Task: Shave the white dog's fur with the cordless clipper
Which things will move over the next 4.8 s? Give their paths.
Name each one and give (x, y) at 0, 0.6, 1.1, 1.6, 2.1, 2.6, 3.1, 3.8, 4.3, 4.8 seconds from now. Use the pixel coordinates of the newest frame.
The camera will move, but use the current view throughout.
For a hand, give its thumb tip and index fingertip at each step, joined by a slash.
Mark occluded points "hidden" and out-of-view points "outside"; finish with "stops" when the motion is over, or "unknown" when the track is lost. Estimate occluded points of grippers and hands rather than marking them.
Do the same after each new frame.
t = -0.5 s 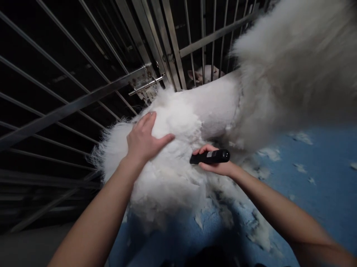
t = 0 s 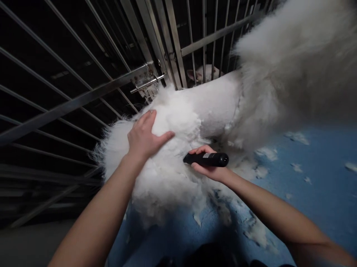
black cordless clipper: (206, 159) (208, 151) (203, 162) (195, 172) (190, 169) (198, 174) (196, 174) (204, 169) (196, 171) (195, 178)
left hand: (171, 131)/(156, 111) (170, 132)/(156, 111) (162, 127)/(156, 114) (158, 164)/(139, 146) (153, 162)/(141, 144) (153, 165)/(143, 140) (167, 152)/(163, 133) (166, 151)/(163, 132) (167, 150)/(163, 132) (165, 148)/(161, 132)
right hand: (193, 164)/(200, 154) (193, 157)/(197, 146) (187, 165)/(193, 155) (179, 175)/(183, 163) (176, 177)/(183, 163) (180, 179)/(189, 165) (179, 180)/(185, 166) (182, 172)/(191, 161) (179, 179)/(185, 167) (182, 183)/(185, 171)

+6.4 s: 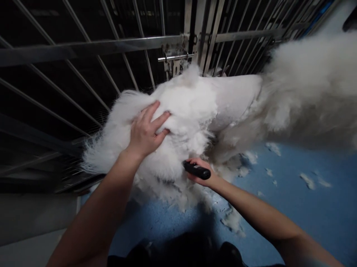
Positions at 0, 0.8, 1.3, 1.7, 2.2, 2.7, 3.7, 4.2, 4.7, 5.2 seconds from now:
black cordless clipper: (196, 170) (221, 162) (177, 171) (174, 164) (161, 169) (168, 169) (196, 191) (199, 194) (188, 194) (180, 185)
left hand: (168, 127)/(169, 113) (173, 146)/(168, 123) (161, 161)/(160, 133) (158, 157)/(161, 133) (149, 150)/(154, 141) (145, 148)/(156, 139) (150, 147)/(150, 132) (183, 135)/(172, 103) (182, 131)/(170, 101) (183, 131)/(169, 101)
right hand: (188, 175)/(189, 167) (200, 170)/(208, 156) (164, 175)/(165, 162) (160, 167)/(164, 153) (151, 168)/(153, 154) (156, 173)/(153, 161) (176, 184)/(172, 174) (176, 184)/(176, 175) (177, 185)/(173, 177) (173, 179)/(171, 170)

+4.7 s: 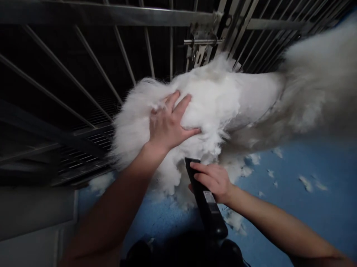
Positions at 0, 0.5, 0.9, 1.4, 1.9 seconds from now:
black cordless clipper: (205, 198) (192, 186) (190, 200) (188, 192) (239, 172)
right hand: (191, 187)/(188, 179) (184, 180)/(182, 170) (185, 193)/(181, 184) (189, 191)/(183, 184) (230, 182)/(228, 168)

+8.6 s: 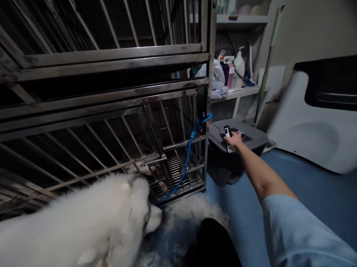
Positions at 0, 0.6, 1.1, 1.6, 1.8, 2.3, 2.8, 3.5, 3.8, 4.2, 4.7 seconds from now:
black cordless clipper: (229, 137) (170, 258) outside outside outside outside outside outside outside outside outside
right hand: (224, 137)/(229, 133) (165, 239)/(168, 254) unknown

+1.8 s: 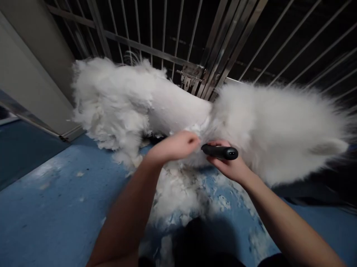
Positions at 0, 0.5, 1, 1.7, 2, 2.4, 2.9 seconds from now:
black cordless clipper: (220, 151) (213, 154) (210, 166) (231, 176) (203, 176) (213, 177) (212, 178)
left hand: (200, 146)/(198, 154) (197, 134)/(199, 121) (201, 140)/(199, 120) (208, 140)/(204, 119) (207, 138)/(201, 119) (207, 136)/(200, 120) (211, 134)/(202, 120)
right hand: (209, 157)/(211, 147) (204, 157)/(207, 149) (199, 166)/(204, 157) (207, 168)/(218, 163) (192, 170)/(199, 166) (196, 172)/(207, 166) (195, 174)/(204, 168)

